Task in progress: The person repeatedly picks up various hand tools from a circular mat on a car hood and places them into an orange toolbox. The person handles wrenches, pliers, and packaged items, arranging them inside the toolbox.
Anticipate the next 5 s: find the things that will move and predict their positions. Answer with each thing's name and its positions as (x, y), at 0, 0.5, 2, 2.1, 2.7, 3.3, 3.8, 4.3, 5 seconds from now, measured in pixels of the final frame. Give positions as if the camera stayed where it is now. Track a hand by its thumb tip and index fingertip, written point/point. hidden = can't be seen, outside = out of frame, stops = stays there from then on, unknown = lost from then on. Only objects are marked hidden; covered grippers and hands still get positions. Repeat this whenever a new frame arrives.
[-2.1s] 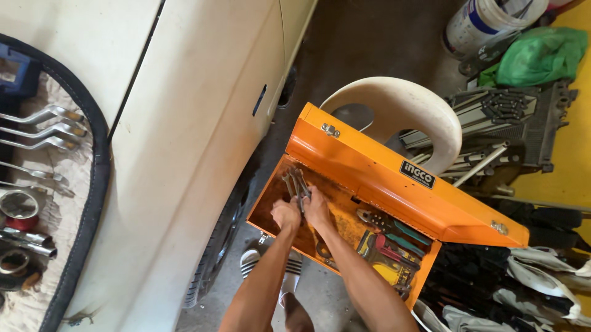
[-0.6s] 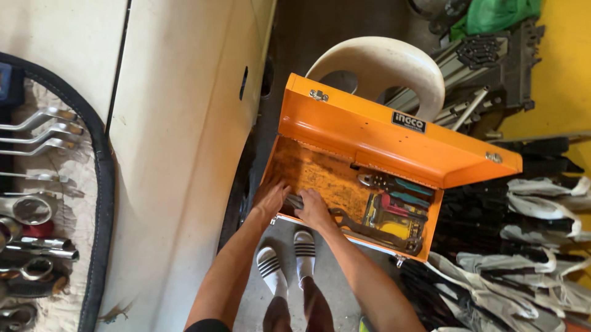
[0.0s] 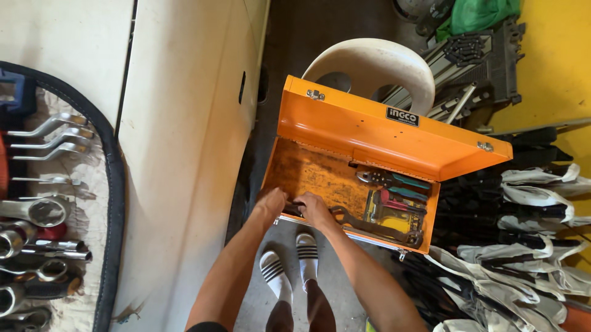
large silver combination wrench: hidden hidden outside outside outside (209, 195) (302, 179) (304, 170) (304, 165)
left hand: (279, 206)/(279, 203) (278, 191)/(280, 187) outside outside outside (167, 197)/(199, 188) (288, 175)/(294, 178) (294, 172)/(296, 168) (298, 169)/(297, 161)
right hand: (300, 208)/(296, 200) (305, 203)/(299, 194) outside outside outside (275, 196)/(271, 180) (347, 193)/(343, 182) (332, 182)/(332, 179) (330, 179)/(333, 174)

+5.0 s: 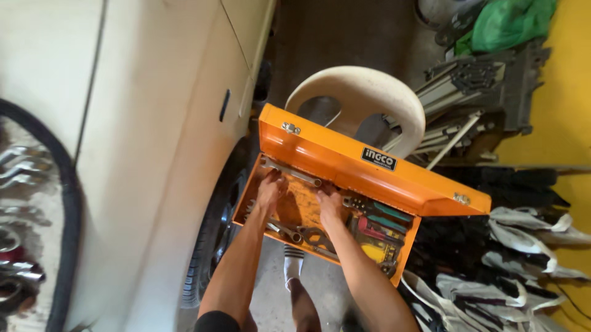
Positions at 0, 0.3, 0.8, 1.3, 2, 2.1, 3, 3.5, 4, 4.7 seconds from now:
large silver combination wrench: outside outside outside outside outside outside (285, 208) (305, 195) (302, 185) (298, 184)
left hand: (283, 178)/(284, 168) (273, 197)/(266, 180) (3, 320)/outside outside outside outside (258, 200)/(263, 201) (286, 197)/(286, 186) (289, 183)/(294, 180) (293, 194)/(290, 180)
right hand: (318, 190)/(323, 184) (306, 192)/(312, 180) (58, 257)/(30, 220) outside outside outside (343, 239)/(342, 228) (340, 215)/(341, 209) (335, 200)/(335, 194) (338, 204)/(341, 193)

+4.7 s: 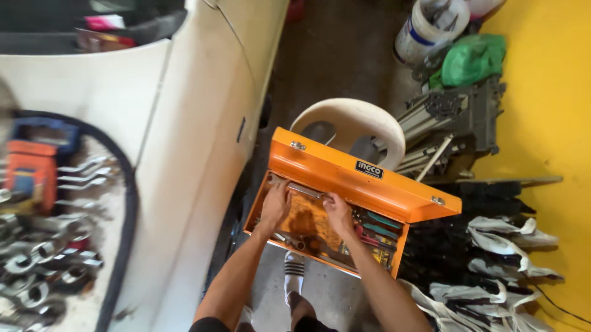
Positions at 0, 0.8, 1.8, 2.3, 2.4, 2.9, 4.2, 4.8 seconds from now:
medium silver wrench: hidden hidden hidden outside (0, 247) outside (99, 227) (291, 231)
left hand: (290, 191)/(287, 180) (53, 256)/(56, 241) outside/(10, 232) outside/(11, 218) outside/(7, 224) outside/(1, 241) (25, 238)/(60, 220) (293, 238)/(296, 233)
right hand: (325, 201)/(328, 193) (106, 245)/(92, 232) outside (8, 272)/outside (9, 278)/outside outside (155, 231)/(154, 229) (312, 237)/(309, 233)

